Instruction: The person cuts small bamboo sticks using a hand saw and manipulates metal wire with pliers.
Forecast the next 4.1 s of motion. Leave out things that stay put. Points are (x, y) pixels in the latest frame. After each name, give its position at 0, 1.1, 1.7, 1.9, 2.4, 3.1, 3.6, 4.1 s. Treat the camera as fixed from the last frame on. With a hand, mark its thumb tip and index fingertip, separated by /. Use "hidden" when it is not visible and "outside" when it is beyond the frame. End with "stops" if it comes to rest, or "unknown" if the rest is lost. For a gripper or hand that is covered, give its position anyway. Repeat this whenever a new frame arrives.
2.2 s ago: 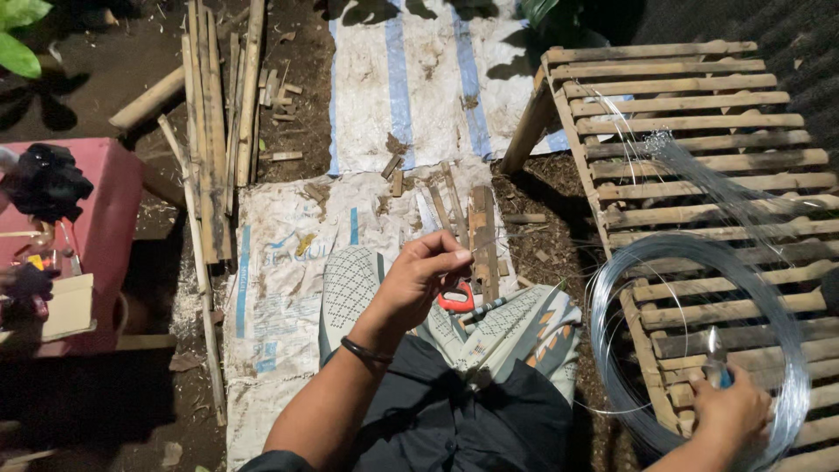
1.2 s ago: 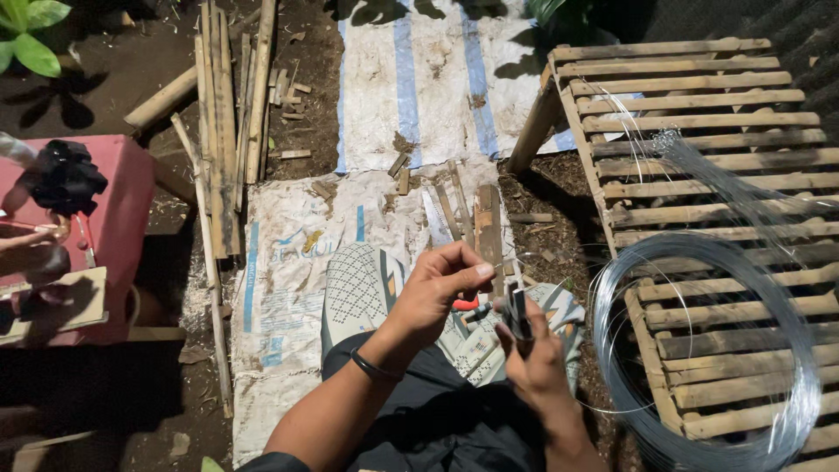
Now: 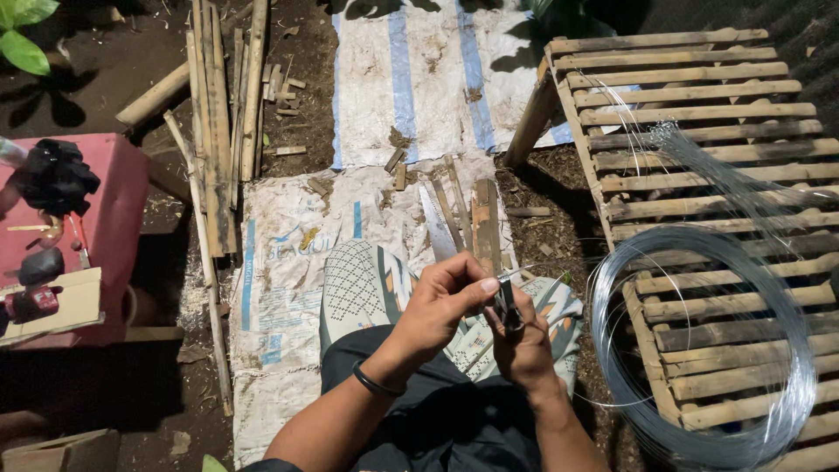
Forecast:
pliers with blue and grey handles: (506, 309) (500, 313) (508, 313) (503, 319) (500, 320) (694, 416) (690, 336) (682, 342)
thin looped wire strand: (516, 271) (550, 316) (530, 293) (522, 282) (515, 273) (471, 226) (374, 392) (463, 446)
left hand: (490, 282)/(486, 291) (486, 323)/(488, 331) (494, 311)/(490, 318) (488, 300)/(486, 307) (491, 301)/(484, 308) (443, 253)/(437, 262) (444, 272)/(439, 256) (439, 234)/(442, 223)
right hand: (487, 310)/(489, 295) (485, 313)/(506, 285) (500, 317)/(507, 288) (485, 326)/(489, 317) (484, 322)/(492, 302) (667, 441)/(652, 405) (676, 342)/(708, 328) (731, 331)/(746, 312)

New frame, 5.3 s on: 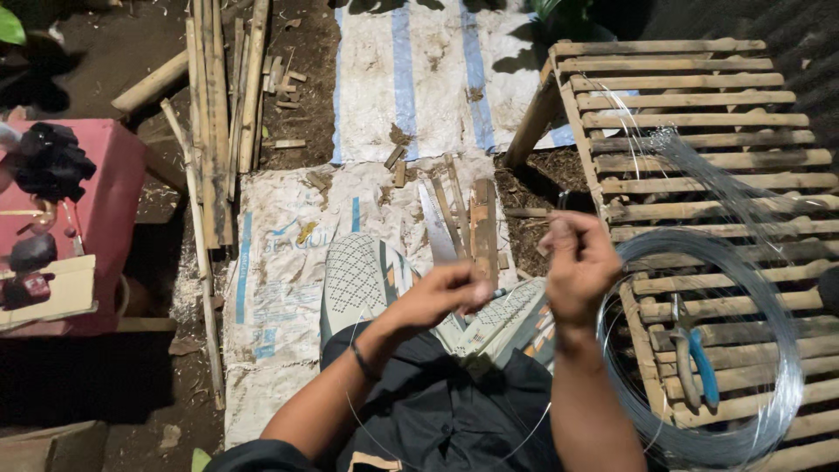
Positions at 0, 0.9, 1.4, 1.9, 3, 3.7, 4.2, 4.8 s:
pliers with blue and grey handles: (688, 347) (688, 347) (688, 347) (688, 347) (688, 347) (695, 349) (731, 355) (633, 369)
thin looped wire strand: (452, 468) (410, 346) (406, 347) (465, 419) (478, 422) (479, 425) (511, 425) (557, 431)
left hand: (484, 292)/(484, 298) (480, 231)/(482, 221) (469, 220)/(471, 215) (354, 159)/(353, 155) (491, 278)/(495, 267) (464, 236)/(453, 238) (478, 247)/(484, 241) (493, 262)/(499, 254)
right hand: (560, 219)/(555, 218) (486, 250)/(478, 252) (478, 253)/(466, 253) (494, 269)/(488, 271) (508, 287)/(505, 271) (683, 361)/(723, 356) (708, 376)/(744, 383) (599, 369)/(594, 339)

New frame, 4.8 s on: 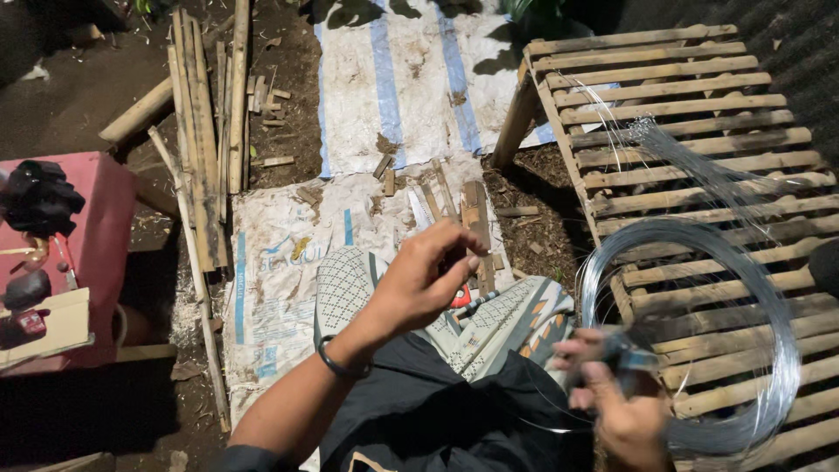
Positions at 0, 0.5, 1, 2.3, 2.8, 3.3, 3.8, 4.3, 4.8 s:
pliers with blue and grey handles: (619, 359) (498, 303) (499, 301) (496, 309) (491, 311) (489, 313) (511, 312) (525, 318) (519, 320)
thin looped wire strand: (544, 426) (487, 267) (490, 287) (485, 293) (478, 283) (471, 285) (409, 218) (611, 170) (612, 122)
left hand: (473, 261)/(478, 253) (474, 277)/(482, 269) (477, 291)/(491, 288) (473, 295)/(484, 294) (466, 286)/(477, 282) (468, 292)/(466, 285) (466, 265)/(479, 252) (584, 193)/(594, 185) (613, 165)/(629, 157)
right hand: (589, 361)/(583, 331) (490, 337)/(492, 302) (489, 327)/(488, 304) (491, 328)/(482, 309) (488, 333)/(490, 303) (481, 341)/(483, 325) (508, 337)/(506, 312) (512, 338)/(512, 338) (521, 357)/(525, 334)

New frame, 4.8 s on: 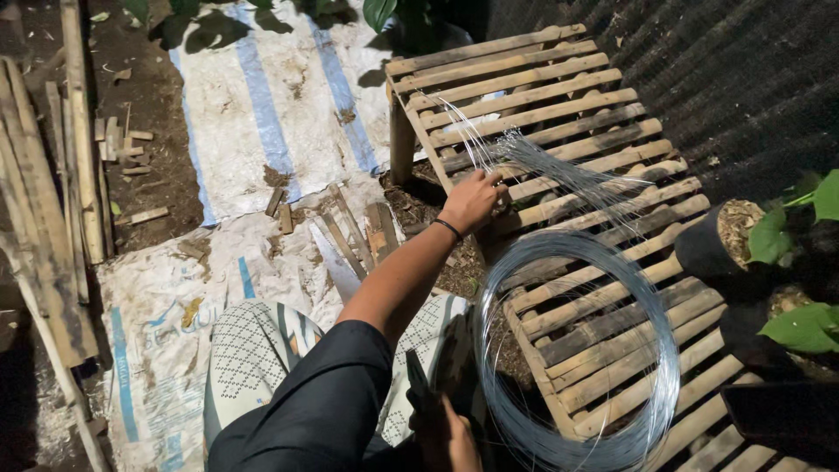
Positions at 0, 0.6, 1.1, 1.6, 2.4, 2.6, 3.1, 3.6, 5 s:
pliers with blue and grey handles: (419, 387) hidden hidden hidden (445, 380) (449, 373) (465, 369) (472, 370) (622, 361)
bundle of cut wire lengths: (561, 172) (561, 172) (579, 181) (630, 141) (632, 171) (626, 109) (566, 215) (554, 235) (554, 235)
left hand: (490, 200)/(504, 191) (524, 149)/(533, 127) (564, 163)/(569, 155) (637, 130)/(633, 119) (641, 157)/(620, 160) (610, 111)/(612, 103) (536, 228)/(529, 222) (476, 283)/(504, 308) (482, 338)/(478, 324)
right hand: (431, 419)/(432, 391) (441, 405)/(443, 380) (444, 405)/(444, 382) (445, 401)/(445, 381) (448, 395)/(447, 379) (449, 394)/(448, 378) (456, 393)/(454, 378) (459, 388)/(453, 392) (519, 361)/(512, 346)

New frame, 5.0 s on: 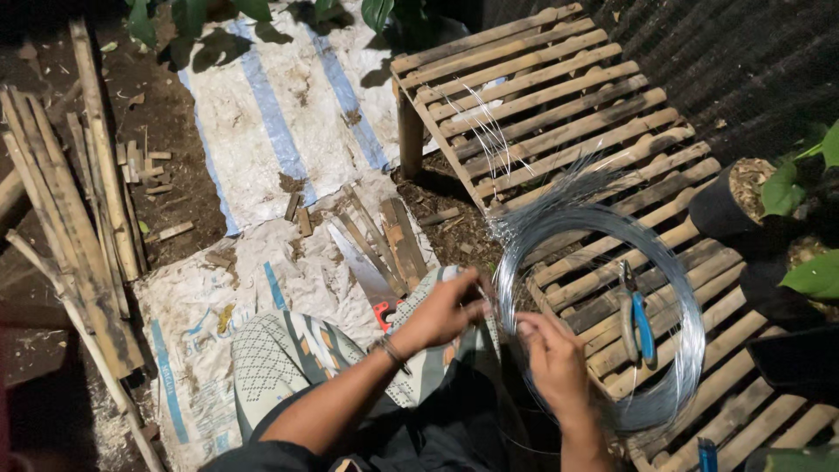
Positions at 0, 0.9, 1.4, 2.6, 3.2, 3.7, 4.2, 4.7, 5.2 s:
thin looped wire strand: (505, 315) (484, 265) (347, 242) (353, 313) (349, 317) (344, 317) (312, 285) (337, 277) (347, 297)
left hand: (489, 306)/(485, 294) (459, 289)/(457, 275) (146, 293)/(131, 288) (332, 320)/(321, 294) (335, 335)/(339, 311) (338, 326)/(329, 323) (312, 291)/(299, 289) (335, 316)/(329, 292) (337, 303)/(327, 289)
right hand: (527, 324)/(520, 311) (519, 229)/(514, 213) (511, 240)/(510, 215) (373, 313)/(373, 303) (359, 326)/(352, 312) (350, 338)/(346, 315) (322, 299)/(319, 289) (348, 275)/(347, 269) (349, 299)/(351, 295)

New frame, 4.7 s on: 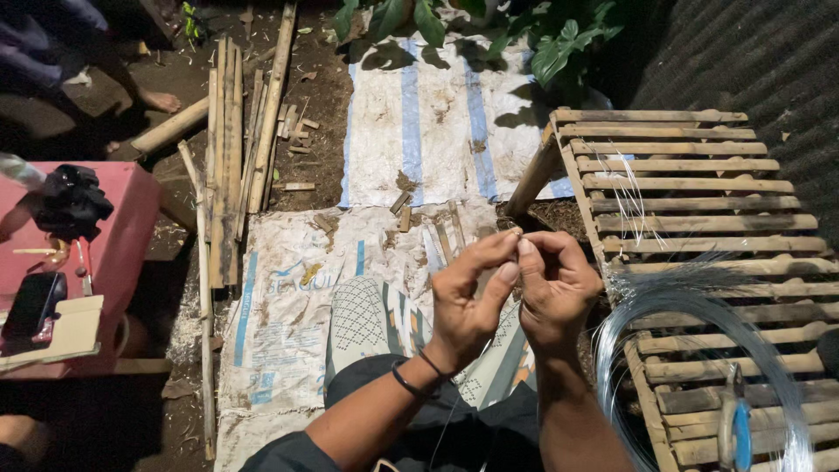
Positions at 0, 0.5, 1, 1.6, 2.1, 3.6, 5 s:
thin looped wire strand: (519, 240) (517, 261) (523, 274) (514, 265) (512, 266) (500, 270) (487, 254)
left hand: (511, 270)/(513, 249) (512, 261)/(505, 248) (524, 289)/(536, 266) (507, 264)/(508, 262) (497, 272)/(507, 260) (496, 269)/(494, 273) (479, 250)/(473, 248)
right hand: (526, 243)/(525, 238) (516, 264)/(517, 262) (542, 284)/(530, 280) (518, 268)/(519, 270) (527, 267)/(524, 272) (498, 276)/(504, 276) (493, 258)/(492, 249)

